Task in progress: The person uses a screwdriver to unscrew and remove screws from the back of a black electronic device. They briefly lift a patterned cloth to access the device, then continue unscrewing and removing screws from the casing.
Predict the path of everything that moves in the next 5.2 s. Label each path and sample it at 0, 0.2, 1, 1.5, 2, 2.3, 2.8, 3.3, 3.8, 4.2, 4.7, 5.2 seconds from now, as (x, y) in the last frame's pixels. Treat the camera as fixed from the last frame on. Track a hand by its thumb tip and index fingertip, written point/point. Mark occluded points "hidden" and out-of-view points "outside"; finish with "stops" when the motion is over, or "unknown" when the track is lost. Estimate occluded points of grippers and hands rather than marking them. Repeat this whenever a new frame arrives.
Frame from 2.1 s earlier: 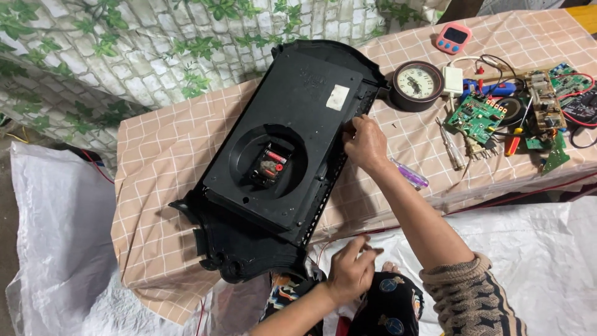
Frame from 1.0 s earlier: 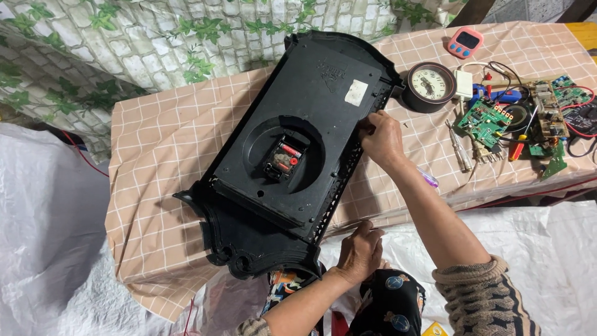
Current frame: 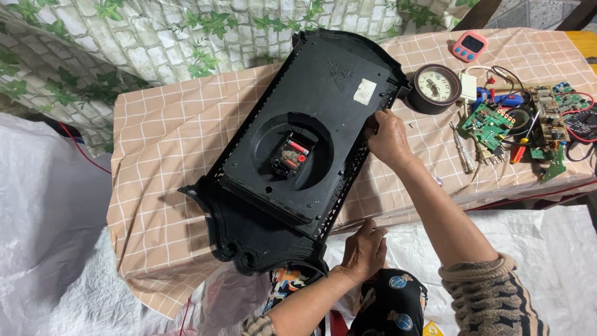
purple-handled screwdriver: (438, 181) (438, 181) (438, 181) (438, 181) (438, 181) (438, 181) (438, 181) (438, 181) (438, 181) (438, 181) (426, 178) (414, 175)
left hand: (381, 241)/(385, 231) (382, 241)/(386, 231) (383, 240)/(387, 231) (385, 240)/(390, 232) (387, 244)/(392, 234) (387, 243)/(392, 233) (387, 242)/(393, 232) (408, 213)/(418, 192) (427, 188)/(425, 175) (430, 193)/(441, 179) (394, 180)/(397, 184) (411, 188)/(426, 189)
right hand: (373, 134)/(374, 131) (372, 131)/(374, 126) (378, 130)/(378, 131) (379, 131)/(379, 131) (377, 131)/(378, 131) (375, 132)/(375, 127) (377, 128)/(379, 126) (375, 128)/(377, 127) (388, 128)/(387, 126) (415, 130)/(415, 127) (370, 158)/(371, 152) (355, 168)/(363, 167)

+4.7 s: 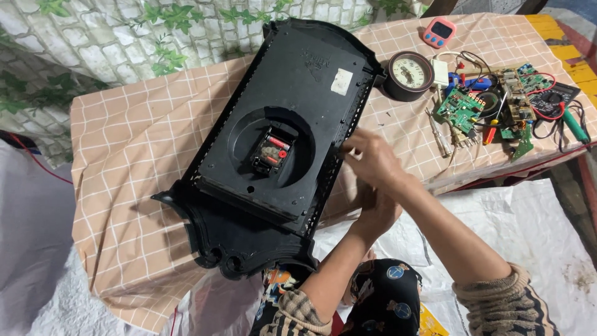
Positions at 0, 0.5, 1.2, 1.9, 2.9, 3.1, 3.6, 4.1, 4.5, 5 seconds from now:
purple-handled screwdriver: (397, 171) (387, 170) (416, 200) (373, 169) (340, 162) stops
left hand: (369, 176)/(372, 179) (386, 182)/(400, 182) (423, 190)/(416, 164) (363, 168)/(375, 131) (328, 164)/(334, 152) (330, 164)/(336, 150) (333, 166)/(339, 145) (330, 165)/(334, 149) (332, 165)/(337, 152) (331, 163)/(334, 154)
right hand: (344, 156)/(345, 149) (330, 167)/(338, 165) (400, 195)/(406, 165) (363, 147)/(367, 132) (334, 146)/(339, 135) (334, 144)/(339, 134) (328, 151)/(332, 141) (331, 148)/(336, 137) stops

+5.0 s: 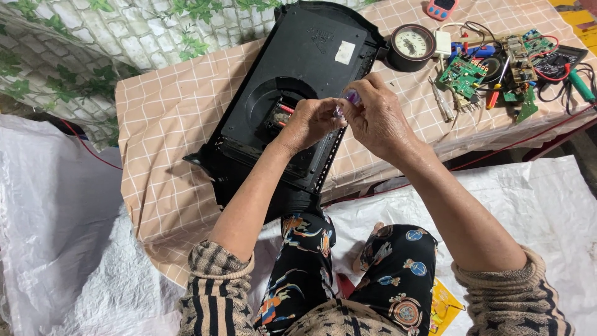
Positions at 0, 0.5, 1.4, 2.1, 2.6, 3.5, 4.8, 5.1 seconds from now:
left hand: (343, 121)/(346, 113) (343, 121)/(343, 117) (346, 115)/(346, 111) (350, 119)/(350, 104) (345, 117)/(349, 105) (348, 116)/(351, 102) stops
right hand: (342, 100)/(348, 92) (340, 100)/(349, 92) (345, 101)/(349, 79) (344, 103)/(343, 79) (348, 100)/(340, 76) (339, 97)/(347, 82) (345, 95)/(348, 81) (349, 101)/(336, 77)

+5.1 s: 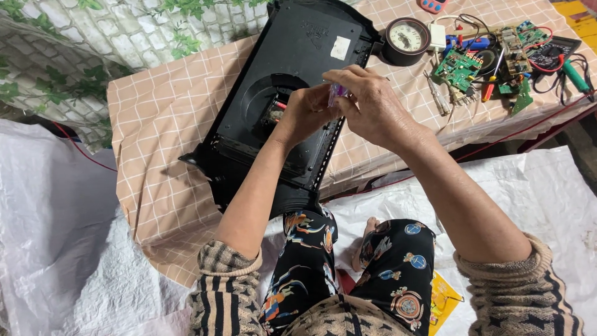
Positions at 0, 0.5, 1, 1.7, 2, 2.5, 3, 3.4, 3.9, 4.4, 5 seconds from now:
left hand: (345, 111)/(346, 101) (341, 115)/(343, 103) (341, 117)/(343, 105) (340, 114)/(344, 104) (341, 114)/(345, 102) (342, 107)/(345, 91) stops

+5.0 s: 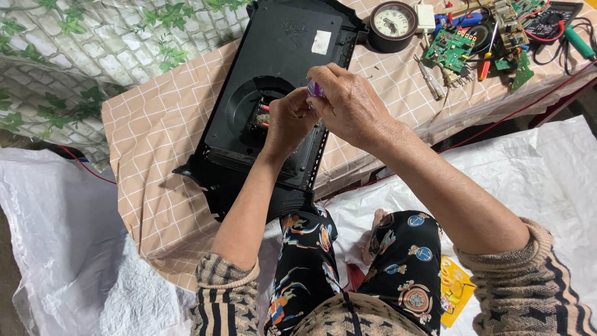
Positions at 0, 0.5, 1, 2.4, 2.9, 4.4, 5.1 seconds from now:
purple-handled screwdriver: (314, 91) (314, 90) (313, 90) (313, 96) (318, 92) (326, 99) (314, 144)
left hand: (324, 105)/(323, 87) (325, 106)/(323, 88) (324, 106)/(323, 88) (324, 118)/(327, 93) (326, 114)/(328, 91) (333, 123)/(334, 97) (310, 165)/(313, 144)
right hand: (314, 98)/(309, 76) (314, 98)/(309, 76) (313, 97)/(308, 75) (317, 95)/(306, 83) (317, 93)/(317, 86) (323, 103)/(323, 86) (314, 146)/(312, 127)

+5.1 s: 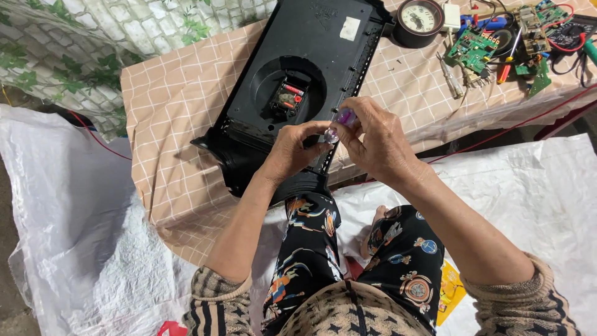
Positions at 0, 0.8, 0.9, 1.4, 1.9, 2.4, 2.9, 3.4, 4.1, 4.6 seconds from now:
purple-handled screwdriver: (339, 126) (342, 125) (338, 127) (271, 176) (274, 187) (273, 185) (279, 170) (325, 124) stops
left hand: (331, 148)/(336, 127) (335, 146)/(338, 128) (338, 149)/(339, 133) (297, 184)/(296, 178) (298, 196)/(295, 191) (297, 195)/(295, 190) (309, 173)/(306, 167) (332, 143)/(335, 136) (328, 139)/(327, 135) (328, 140)/(326, 138)
right hand: (340, 126)/(342, 107) (341, 122)/(343, 104) (339, 123)/(342, 106) (320, 157)/(324, 154) (322, 157)/(328, 156) (322, 156)/(325, 154) (333, 145)/(333, 139) (322, 129)/(321, 97) (323, 127)/(322, 105) (324, 128)/(322, 107)

